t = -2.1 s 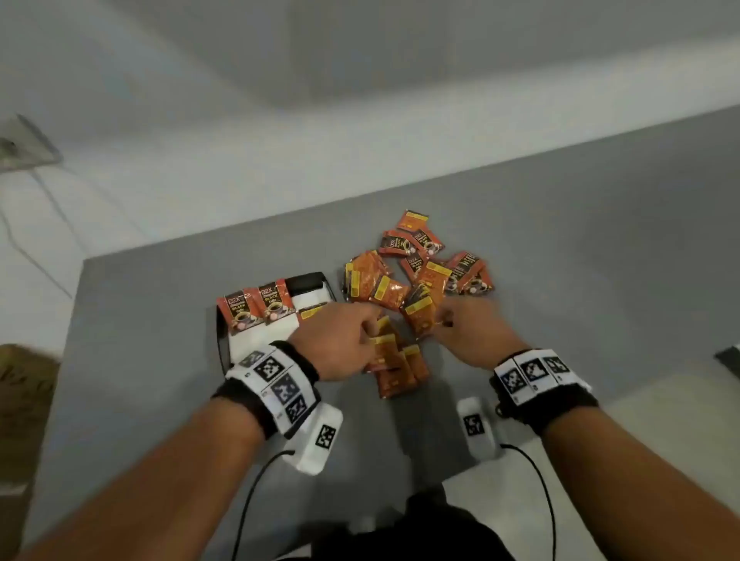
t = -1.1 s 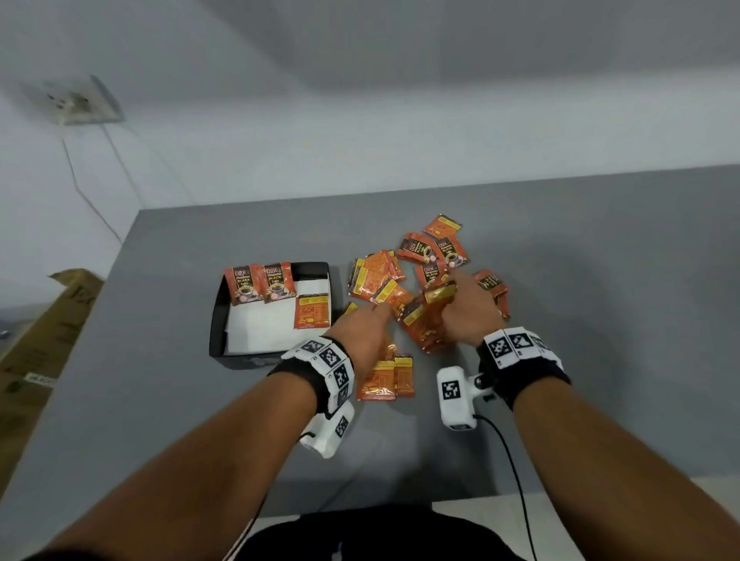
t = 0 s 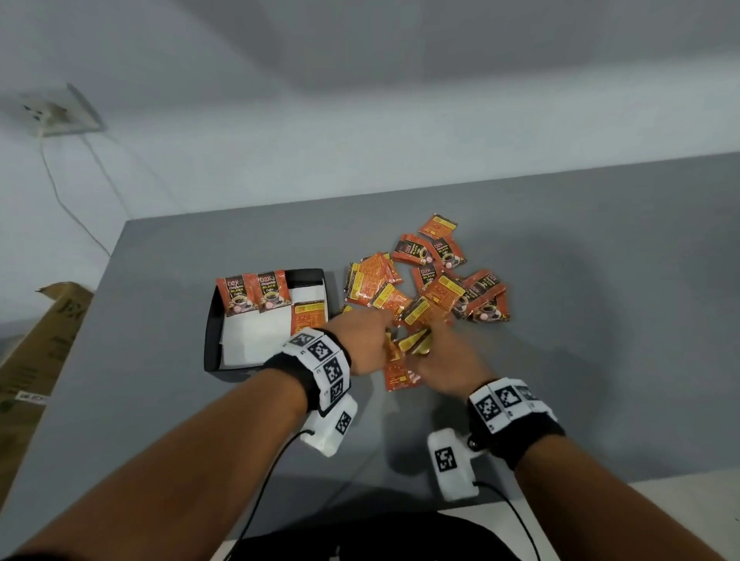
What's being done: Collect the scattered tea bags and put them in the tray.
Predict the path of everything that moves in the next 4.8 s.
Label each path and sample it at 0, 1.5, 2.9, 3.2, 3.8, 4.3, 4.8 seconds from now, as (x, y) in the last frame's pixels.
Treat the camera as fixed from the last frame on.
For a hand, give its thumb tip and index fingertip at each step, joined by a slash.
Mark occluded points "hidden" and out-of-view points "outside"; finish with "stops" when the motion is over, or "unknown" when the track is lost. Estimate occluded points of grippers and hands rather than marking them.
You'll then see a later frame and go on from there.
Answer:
bunch of orange tea bags: (399, 370) (401, 372) (403, 313) (408, 324) (404, 338) (398, 310) (256, 333)
bunch of orange and yellow tea bags: (416, 340) (422, 310) (437, 309) (451, 314) (429, 328) (434, 301) (275, 318)
left hand: (383, 352)/(385, 337) (385, 381)/(410, 337) (404, 329)/(394, 289) (416, 335)/(404, 294) (407, 348)/(397, 307) (397, 316)/(399, 298) (239, 335)/(249, 320)
right hand: (398, 359)/(410, 335) (411, 326)/(432, 299) (426, 324)/(449, 300) (443, 333)/(453, 315) (415, 334)/(446, 318) (428, 311)/(429, 304) (281, 325)/(278, 304)

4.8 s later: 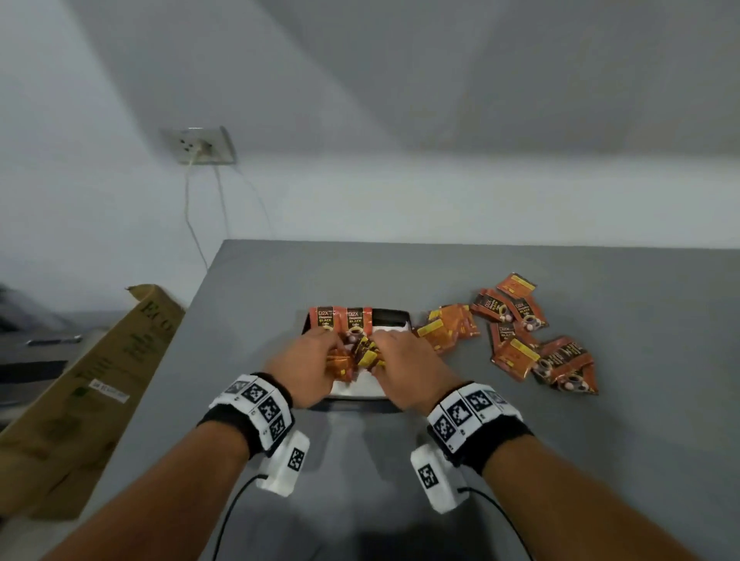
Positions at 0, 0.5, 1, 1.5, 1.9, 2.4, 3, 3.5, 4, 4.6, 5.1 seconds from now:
pile of orange tea bags: (447, 326) (447, 326) (447, 326) (461, 320) (455, 321) (460, 322) (462, 320) (466, 323) (471, 331) (468, 332) (465, 333)
orange tea bag with yellow stripe: (516, 357) (516, 357) (516, 357) (519, 350) (522, 344) (499, 334) (489, 339) (498, 339) (523, 316) (509, 306) (505, 311)
bunch of orange tea bags: (340, 365) (346, 387) (357, 383) (328, 387) stops
bunch of orange and yellow tea bags: (368, 355) (370, 387) (378, 383) stops
left hand: (332, 367)/(342, 353) (352, 413)/(345, 375) (368, 391)/(360, 360) (461, 342)/(451, 320) (450, 342)/(438, 323) (465, 343)/(464, 327) (473, 329)/(457, 310) (474, 333)/(461, 312) (473, 339)/(462, 317) (487, 342)/(458, 316) (476, 346)/(454, 319)
right hand: (374, 363)/(372, 342) (360, 410)/(369, 372) (405, 347)/(417, 331) (506, 363)/(521, 338) (524, 352)/(518, 331) (497, 327)/(519, 328) (499, 349)/(506, 323) (501, 344)/(520, 326) (514, 322)/(536, 313) (496, 311)/(517, 302) (490, 314)/(513, 301)

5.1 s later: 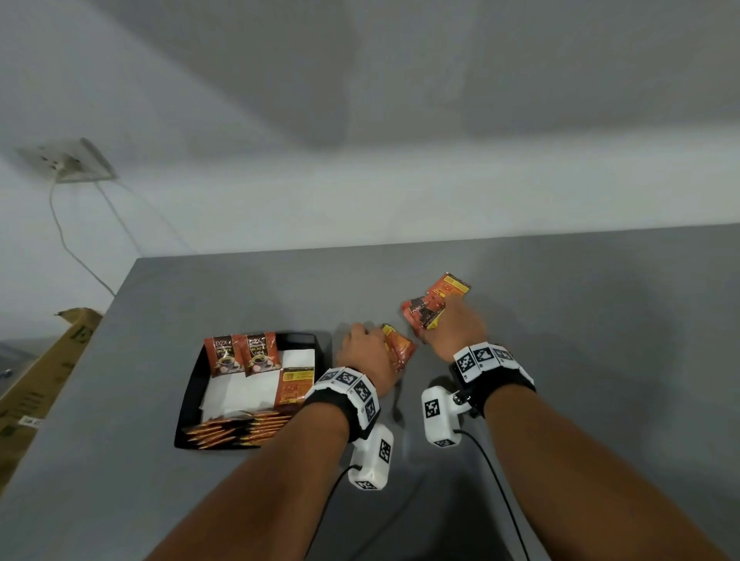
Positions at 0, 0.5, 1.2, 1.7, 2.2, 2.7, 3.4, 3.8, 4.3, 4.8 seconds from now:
orange tea bag with yellow stripe: (295, 386) (295, 386) (293, 380) (291, 375) (283, 366) hidden hidden hidden hidden hidden
red tea bag with black label: hidden (445, 307) (422, 313) stops
pile of orange tea bags: (395, 345) (393, 345) (233, 407) hidden hidden hidden hidden hidden hidden hidden
left hand: (396, 364)/(375, 333) (391, 360)/(388, 330) (219, 413)/(235, 381) (252, 457)/(260, 396) (253, 451)/(254, 399) (243, 463)/(251, 378) (241, 452)/(247, 371) (297, 388)/(304, 361) (390, 357)/(391, 330) (408, 372)/(393, 336)
right hand: (414, 326)/(442, 308) (454, 327)/(445, 337) (249, 402)/(258, 390) (291, 365)/(289, 357) (267, 368)/(270, 365) (221, 473)/(250, 389) (226, 444)/(259, 367) (377, 345)/(386, 331) (409, 350)/(407, 347) (472, 365)/(467, 340)

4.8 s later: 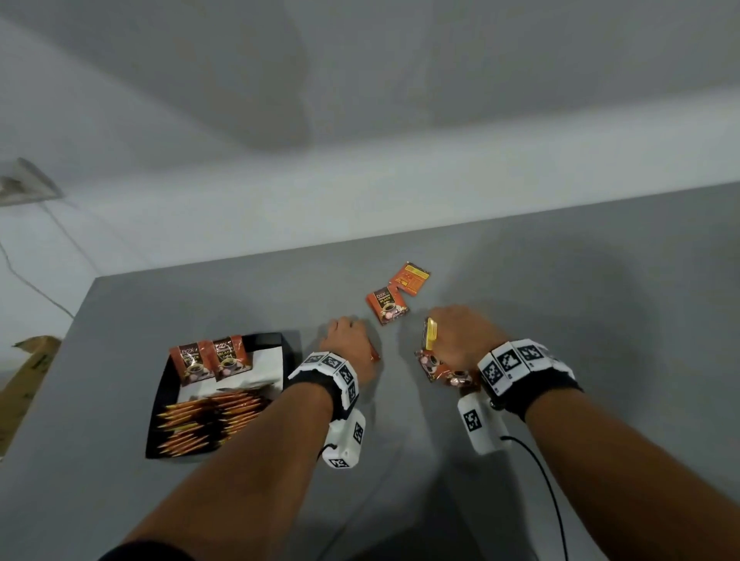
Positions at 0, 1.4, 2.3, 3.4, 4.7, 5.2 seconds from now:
red tea bag with black label: (387, 304) (399, 314) (370, 307) (221, 334) hidden hidden
bunch of red and black tea bags: (444, 368) (444, 368) (444, 368) (445, 344) (440, 343) (348, 330)
left hand: (375, 359)/(359, 327) (397, 320)/(388, 294) (365, 286)/(368, 286) (207, 330)/(208, 327) (226, 377)/(230, 377) (205, 411)/(206, 393)
right hand: (433, 345)/(427, 323) (455, 352)/(447, 318) (406, 295)/(416, 272) (438, 367)/(469, 345) (416, 359)/(454, 339) (337, 312)/(342, 308)

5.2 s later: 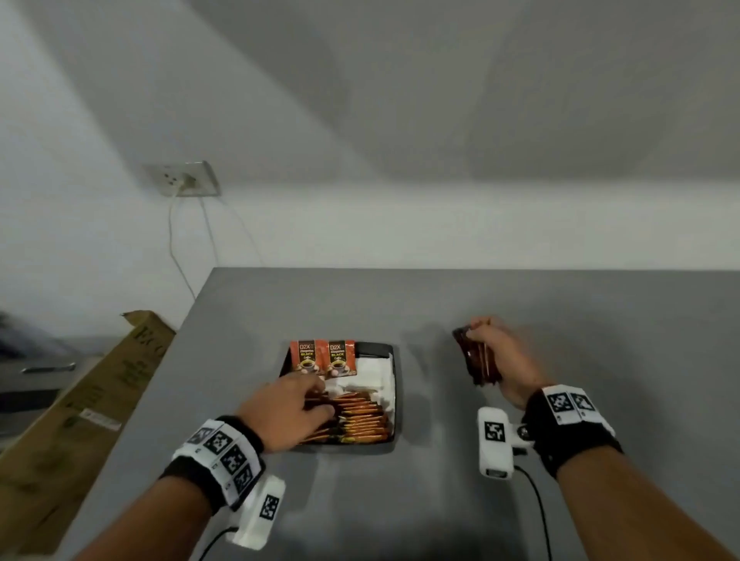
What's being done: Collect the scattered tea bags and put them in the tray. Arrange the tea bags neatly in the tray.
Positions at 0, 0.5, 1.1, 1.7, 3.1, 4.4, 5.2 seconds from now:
bunch of red and black tea bags: (478, 354) (330, 376) (319, 383) (323, 386) hidden hidden hidden
bunch of orange tea bags: (303, 431) (303, 431) (303, 431) (303, 431) (303, 431) (315, 409) (312, 393)
bunch of orange and yellow tea bags: (365, 429) (365, 429) (365, 429) (365, 429) (365, 429) (346, 409) (346, 394)
left hand: (334, 405)/(327, 389) (337, 432)/(321, 362) (338, 429)/(336, 378) (334, 418)/(337, 380) (307, 392)/(309, 364) (317, 426)/(327, 367) (316, 410)/(331, 355)
right hand: (464, 335)/(467, 332) (349, 379)/(331, 361) (341, 400)/(335, 357) (357, 385)/(349, 389) (327, 379)/(336, 353) (338, 430)/(334, 368) (339, 414)/(336, 354)

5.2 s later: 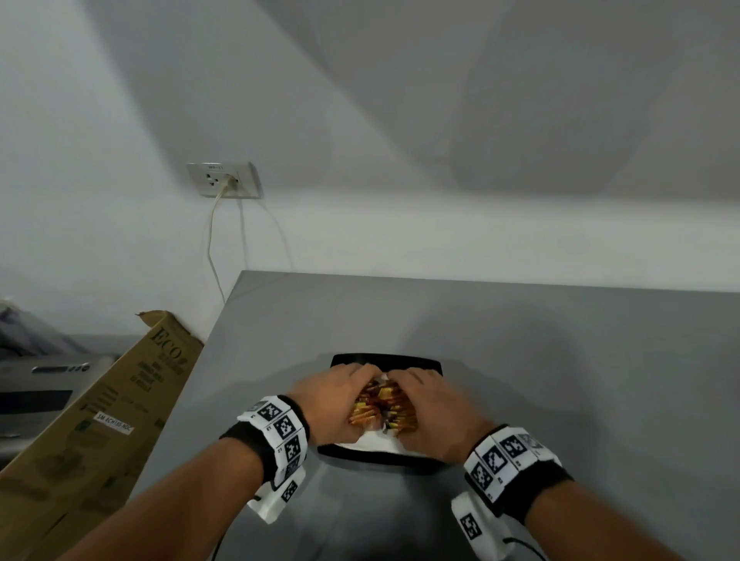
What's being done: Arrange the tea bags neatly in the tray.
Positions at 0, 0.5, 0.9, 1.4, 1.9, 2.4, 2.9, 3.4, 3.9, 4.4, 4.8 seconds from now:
bunch of orange tea bags: (367, 409) (366, 442) hidden hidden hidden hidden (353, 445) (353, 445) (353, 445) hidden hidden
bunch of orange and yellow tea bags: (398, 411) (393, 441) (402, 453) (399, 450) (394, 448) (398, 448) (415, 442) stops
small stack of red and orange tea bags: hidden hidden hidden hidden hidden hidden (396, 395) (381, 405) (412, 353) (392, 365) (390, 377)
left hand: (370, 428)/(383, 370) (377, 477)/(379, 383) (381, 475)/(384, 387) (380, 474)/(397, 393) (373, 470)/(391, 395) (384, 474)/(394, 380) (366, 415)/(370, 379) (361, 410)/(366, 388) (391, 373)/(377, 352) (411, 378)/(417, 358) (412, 396)/(414, 367)
right hand: (394, 432)/(388, 368) (379, 478)/(392, 393) (371, 425)/(397, 393) (369, 438)/(392, 385) (369, 441)/(395, 384) (375, 440)/(389, 380) (395, 408)/(393, 390) (392, 394)/(383, 390) (425, 358)/(418, 354) (392, 434)/(385, 324) (391, 420)/(379, 339)

